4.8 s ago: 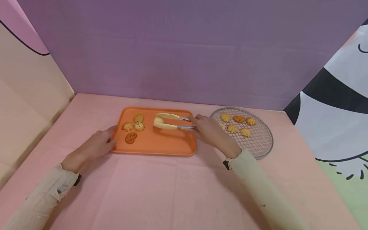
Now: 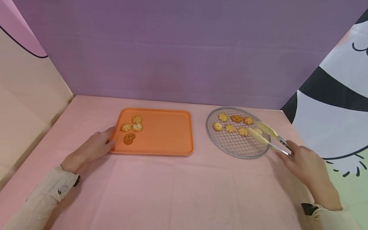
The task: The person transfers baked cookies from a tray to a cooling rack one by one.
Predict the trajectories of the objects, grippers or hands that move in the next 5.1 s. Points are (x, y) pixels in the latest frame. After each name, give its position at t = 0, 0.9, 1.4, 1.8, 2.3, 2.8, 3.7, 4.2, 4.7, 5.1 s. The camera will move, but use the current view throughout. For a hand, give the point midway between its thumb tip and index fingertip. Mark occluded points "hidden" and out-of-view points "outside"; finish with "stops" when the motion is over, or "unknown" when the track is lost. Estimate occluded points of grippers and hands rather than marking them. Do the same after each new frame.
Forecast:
metal tongs with cream tips: (273, 139) (231, 145) (202, 141) (187, 137) (176, 135) (164, 133) (152, 131) (153, 132) (163, 134) (179, 135)
pale chocolate chip cookie: (137, 127) (137, 127) (137, 127) (137, 127) (137, 127) (137, 127) (137, 127) (138, 128) (146, 130) (160, 130)
right hand: (283, 148) (245, 150) (217, 144) (202, 139) (190, 137) (180, 136) (167, 135) (169, 136) (178, 137) (193, 139)

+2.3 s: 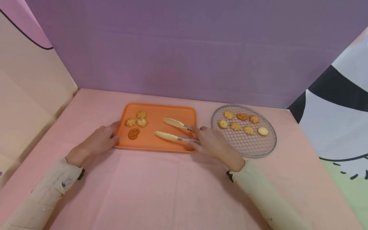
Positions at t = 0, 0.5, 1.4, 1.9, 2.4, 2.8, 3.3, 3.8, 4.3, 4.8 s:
metal tongs with cream tips: (181, 132) (169, 130) (157, 127) (158, 128) (168, 130) (184, 132) (197, 132) (210, 133) (224, 132) (239, 135)
pale chocolate chip cookie: (142, 123) (142, 123) (142, 123) (143, 124) (150, 126) (165, 127) (178, 125) (191, 125) (205, 123) (219, 125)
right hand: (195, 135) (184, 133) (172, 132) (174, 133) (183, 134) (198, 137) (211, 137) (223, 137) (237, 137) (251, 140)

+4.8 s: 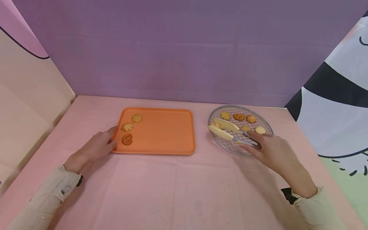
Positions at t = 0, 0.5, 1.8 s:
pale chocolate chip cookie: (216, 126) (220, 130) (220, 132)

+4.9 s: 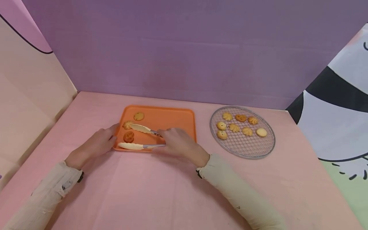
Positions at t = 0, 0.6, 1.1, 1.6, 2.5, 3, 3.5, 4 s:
metal tongs with cream tips: (147, 139) (144, 140) (144, 140) (153, 137) (167, 139) (174, 136) (197, 138) (220, 138)
brown pretzel-shaped cookie: (129, 137) (128, 137) (129, 137) (139, 134) (153, 136) (159, 133) (181, 134) (203, 131)
right hand: (164, 142) (161, 144) (160, 144) (170, 140) (182, 141) (190, 139) (212, 143) (235, 144)

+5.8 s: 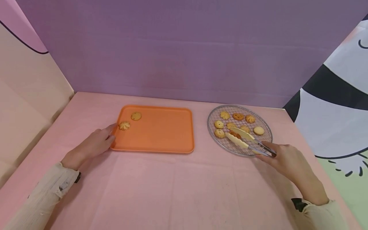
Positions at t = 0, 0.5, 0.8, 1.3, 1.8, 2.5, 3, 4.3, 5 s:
metal tongs with cream tips: (251, 143) (252, 144) (252, 144) (244, 143) (226, 146) (198, 139) (176, 135) (142, 127) (141, 124)
right hand: (263, 149) (264, 149) (264, 149) (257, 150) (239, 148) (213, 141) (191, 137) (158, 132) (156, 128)

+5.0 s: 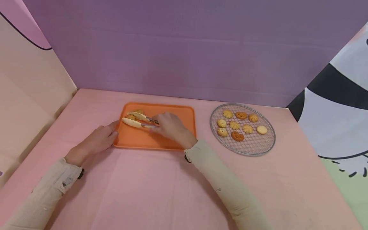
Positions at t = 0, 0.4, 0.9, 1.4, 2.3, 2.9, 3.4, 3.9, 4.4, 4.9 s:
metal tongs with cream tips: (144, 121) (145, 124) (147, 124) (158, 124) (177, 132) (191, 134) (211, 137) (233, 142) (254, 143) (271, 147)
golden swirl cookie: (130, 118) (131, 120) (132, 120) (140, 120) (157, 128) (171, 128) (190, 129) (212, 130) (232, 130) (249, 131)
right hand: (158, 126) (159, 127) (163, 128) (172, 128) (191, 136) (205, 138) (225, 142) (246, 147) (266, 151) (281, 155)

